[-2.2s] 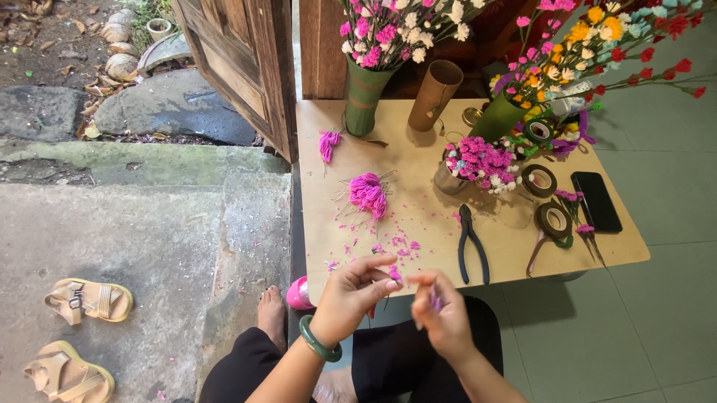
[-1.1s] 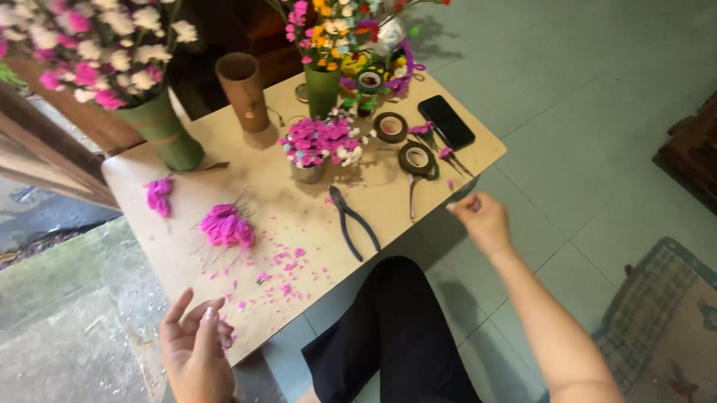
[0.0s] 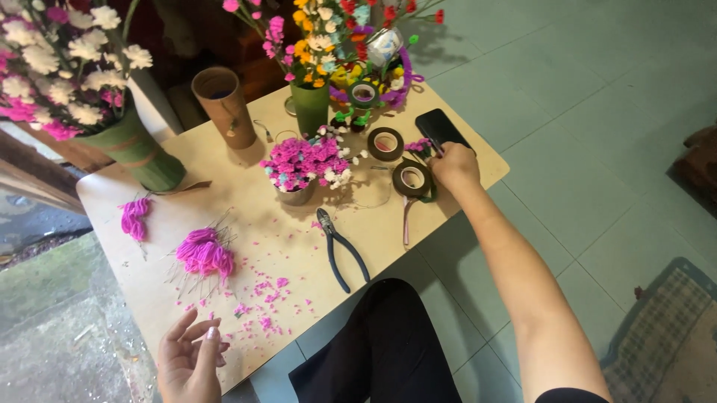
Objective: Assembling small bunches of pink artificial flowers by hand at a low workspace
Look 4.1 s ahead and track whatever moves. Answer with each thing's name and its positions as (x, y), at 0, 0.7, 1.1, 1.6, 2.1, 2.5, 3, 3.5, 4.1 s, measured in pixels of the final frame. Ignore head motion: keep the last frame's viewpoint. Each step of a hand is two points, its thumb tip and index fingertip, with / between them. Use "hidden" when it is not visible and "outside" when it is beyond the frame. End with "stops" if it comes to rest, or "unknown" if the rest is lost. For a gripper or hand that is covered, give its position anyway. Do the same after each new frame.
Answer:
small pink flower on wire stem: (422, 149) (414, 154) (407, 157) stops
small pink flower on wire stem: hidden hidden (301, 155) (285, 144) (208, 348) (194, 339) (242, 333) (245, 341) (241, 357)
small purple thread snips: (438, 149) (411, 138) (374, 176) (312, 240) (223, 331) (250, 339) (284, 340) (283, 348) (284, 361)
left hand: (212, 337)/(193, 317) (212, 344)/(188, 321) (206, 342)/(179, 318) (198, 354)/(173, 328) (221, 359)/(230, 349) (194, 356)/(202, 344) (231, 361)/(237, 340) (231, 365)/(237, 347) (234, 371)/(235, 367)
right hand: (434, 161)/(440, 163) (387, 139)/(396, 123) (308, 154)/(306, 149) (293, 127)/(285, 125) (204, 352)/(202, 355) (225, 356)/(227, 360) (263, 356)/(264, 358) (264, 364)/(263, 365) (259, 378)/(260, 383)

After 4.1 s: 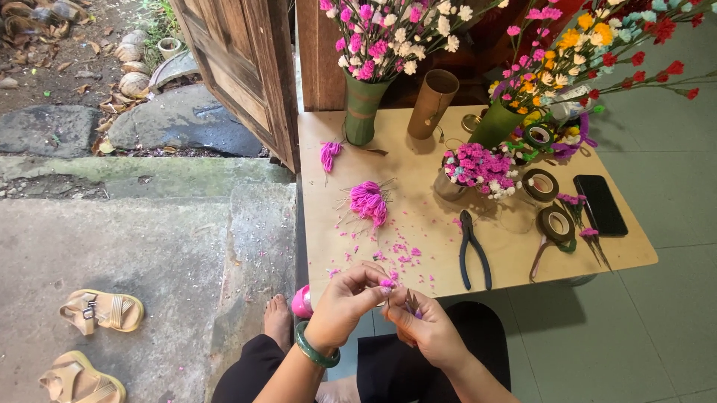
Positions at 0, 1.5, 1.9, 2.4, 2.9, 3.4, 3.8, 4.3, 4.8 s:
small purple thread snips: (414, 307) hidden (410, 306) (412, 306) (408, 309) (401, 297) hidden hidden hidden
left hand: (384, 291)/(385, 288) (385, 297)/(388, 296) (387, 294)/(391, 279) (384, 294)/(389, 272) (380, 289)/(382, 288) (387, 293)/(388, 291) (389, 294)/(389, 294) (386, 297)/(388, 296) (388, 291)/(391, 284)
right hand: (391, 309)/(388, 314) (398, 303)/(394, 293) (391, 306)/(392, 308) (390, 303)/(393, 309) (386, 312)/(389, 316) (403, 304)/(399, 297) (401, 304)/(398, 298) (399, 305)/(398, 300) (393, 307)/(394, 313)

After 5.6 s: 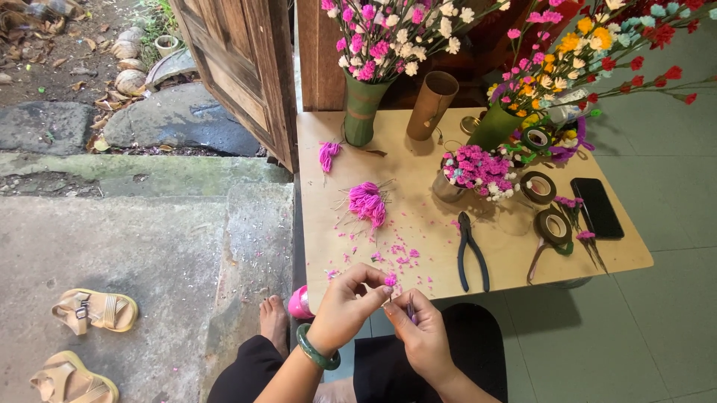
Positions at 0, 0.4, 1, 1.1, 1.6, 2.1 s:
right hand: (388, 309)/(391, 317) (400, 307)/(395, 290) (400, 305)/(398, 298) (400, 306)/(398, 297) (398, 306)/(396, 299) (392, 310)/(393, 314)

